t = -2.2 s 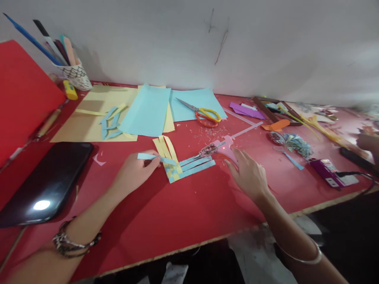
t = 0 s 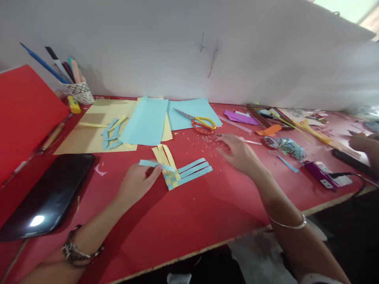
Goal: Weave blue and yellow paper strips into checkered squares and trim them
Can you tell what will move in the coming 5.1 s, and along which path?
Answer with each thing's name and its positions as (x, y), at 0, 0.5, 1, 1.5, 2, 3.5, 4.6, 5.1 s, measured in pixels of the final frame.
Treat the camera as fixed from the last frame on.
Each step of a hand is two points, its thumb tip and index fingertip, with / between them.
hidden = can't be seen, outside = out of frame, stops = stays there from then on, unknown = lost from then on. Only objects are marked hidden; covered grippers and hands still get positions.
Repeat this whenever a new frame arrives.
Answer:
right hand: (218, 149)/(215, 143) (174, 161)/(172, 165) (203, 155)/(200, 157) (207, 156)/(202, 158) (208, 156)/(204, 156) (213, 154)/(208, 155) (195, 174)/(188, 171) (204, 164)/(202, 168)

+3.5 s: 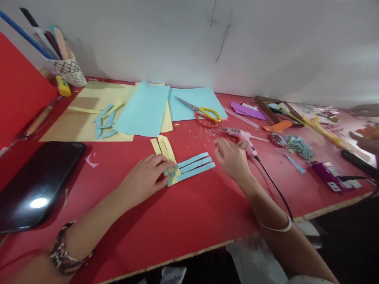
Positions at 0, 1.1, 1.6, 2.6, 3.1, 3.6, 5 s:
pink hot glue gun: (245, 138) (245, 138) (245, 138) (245, 138) (245, 138) (245, 138) (211, 160)
left hand: (165, 174)/(174, 168) (164, 174)/(175, 170) (165, 174)/(175, 170) (166, 174)/(174, 169) (175, 178)/(174, 170) (171, 177)/(167, 184) (156, 160)/(152, 173)
right hand: (216, 149)/(210, 150) (196, 170)/(188, 166) (205, 159)/(203, 164) (207, 169)/(203, 161) (208, 158)/(205, 154) (175, 166)/(165, 156) (210, 173)/(214, 160)

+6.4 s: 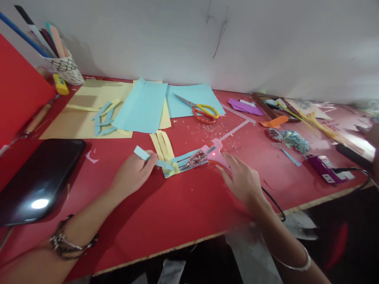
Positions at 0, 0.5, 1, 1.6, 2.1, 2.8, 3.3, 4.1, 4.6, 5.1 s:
pink hot glue gun: (213, 154) (223, 152) (235, 149) (245, 148) (218, 152) (239, 150) (252, 146) (245, 142) stops
left hand: (154, 156)/(152, 168) (154, 156)/(151, 167) (155, 156)/(152, 167) (155, 156)/(152, 168) (155, 156)/(152, 167) (155, 156)/(153, 167) (156, 156)/(152, 167) (169, 167)/(166, 159) (168, 172)/(171, 171) (169, 171)/(170, 173)
right hand: (220, 165)/(219, 155) (230, 163)/(228, 154) (240, 161)/(239, 153) (248, 160)/(249, 152) (220, 167)/(223, 155) (242, 163)/(244, 153) (249, 157)/(252, 152) (158, 174)/(156, 151) (207, 152)/(203, 153) (209, 156)/(205, 159)

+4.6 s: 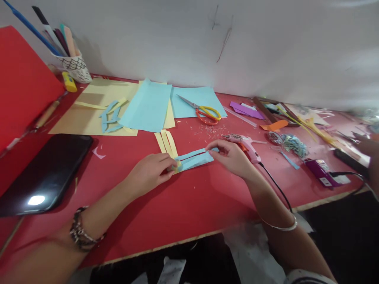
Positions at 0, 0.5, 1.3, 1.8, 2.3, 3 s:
right hand: (210, 152)/(206, 152) (211, 156)/(207, 158) (213, 160)/(204, 161) (200, 174)/(191, 167) (197, 176)/(190, 168) (216, 168)/(206, 160)

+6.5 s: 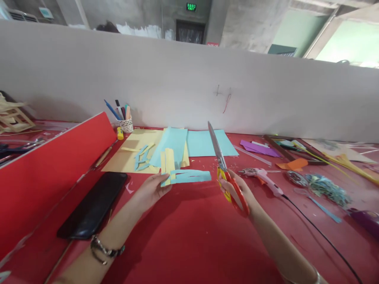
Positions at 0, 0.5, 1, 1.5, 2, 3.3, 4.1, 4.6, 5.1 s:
woven blue and yellow paper strips: (170, 177) (172, 160) (165, 166) (165, 165) (164, 166) (167, 167) (167, 167) (163, 166) (163, 165)
scissors with yellow and orange handles: (222, 166) (208, 181) (207, 180) (204, 186) (203, 189) (201, 189) (202, 190) (205, 185) (209, 181)
left hand: (168, 173)/(173, 177) (172, 156)/(165, 157) (165, 163)/(160, 163) (166, 164)/(159, 167) (170, 164)/(161, 166) (170, 164)/(164, 165) stops
right hand: (218, 181)/(222, 183) (206, 193)/(215, 191) (209, 192)/(211, 185) (208, 196)/(210, 191) (205, 199)/(208, 193) (204, 200)/(215, 202) (206, 201)/(218, 203) (208, 196)/(222, 199) (212, 192)/(219, 192)

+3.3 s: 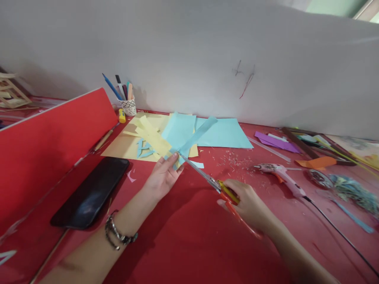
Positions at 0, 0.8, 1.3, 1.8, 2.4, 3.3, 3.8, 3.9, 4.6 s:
scissors with yellow and orange handles: (217, 186) (218, 188) (222, 181) (226, 176) (217, 183) stops
right hand: (216, 197)/(229, 200) (218, 199)/(233, 203) (221, 193)/(237, 197) (227, 189)/(234, 189) (216, 194)/(221, 188) (215, 195)/(220, 186) (214, 196)/(222, 188) (214, 196)/(223, 189) (215, 196)/(229, 195)

